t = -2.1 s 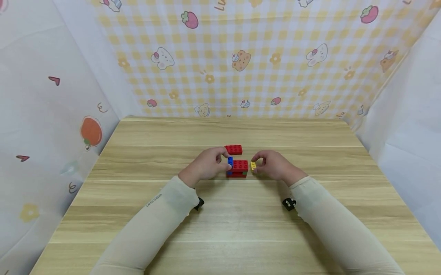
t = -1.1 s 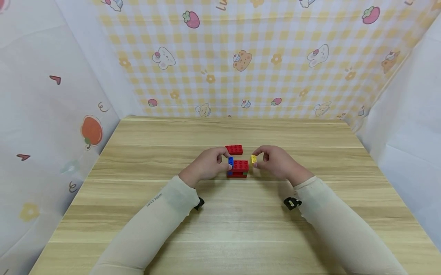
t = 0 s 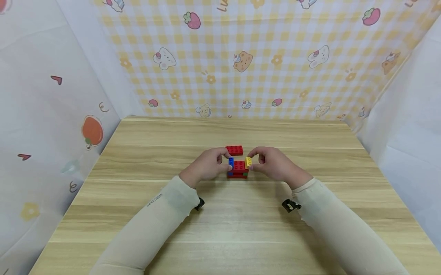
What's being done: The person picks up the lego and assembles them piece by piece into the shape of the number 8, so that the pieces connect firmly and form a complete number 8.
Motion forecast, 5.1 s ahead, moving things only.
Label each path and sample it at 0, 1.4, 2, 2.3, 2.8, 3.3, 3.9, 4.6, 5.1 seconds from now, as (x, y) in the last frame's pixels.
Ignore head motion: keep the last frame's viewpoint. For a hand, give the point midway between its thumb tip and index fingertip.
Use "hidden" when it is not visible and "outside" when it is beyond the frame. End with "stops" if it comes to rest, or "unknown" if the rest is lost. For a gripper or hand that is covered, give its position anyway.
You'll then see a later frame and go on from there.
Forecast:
left hand: (229, 165) (229, 165) (229, 165) (229, 165) (229, 165) (227, 163) (222, 149) (225, 148) (226, 150)

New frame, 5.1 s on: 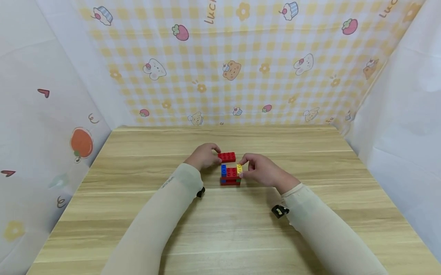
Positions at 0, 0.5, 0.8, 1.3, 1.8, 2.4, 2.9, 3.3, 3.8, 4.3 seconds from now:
long red lego brick: (227, 157) (227, 157) (227, 155) (225, 150) (226, 153) (231, 161) (232, 163) stops
left hand: (219, 157) (219, 158) (219, 156) (216, 151) (218, 155) (221, 164) (222, 166) stops

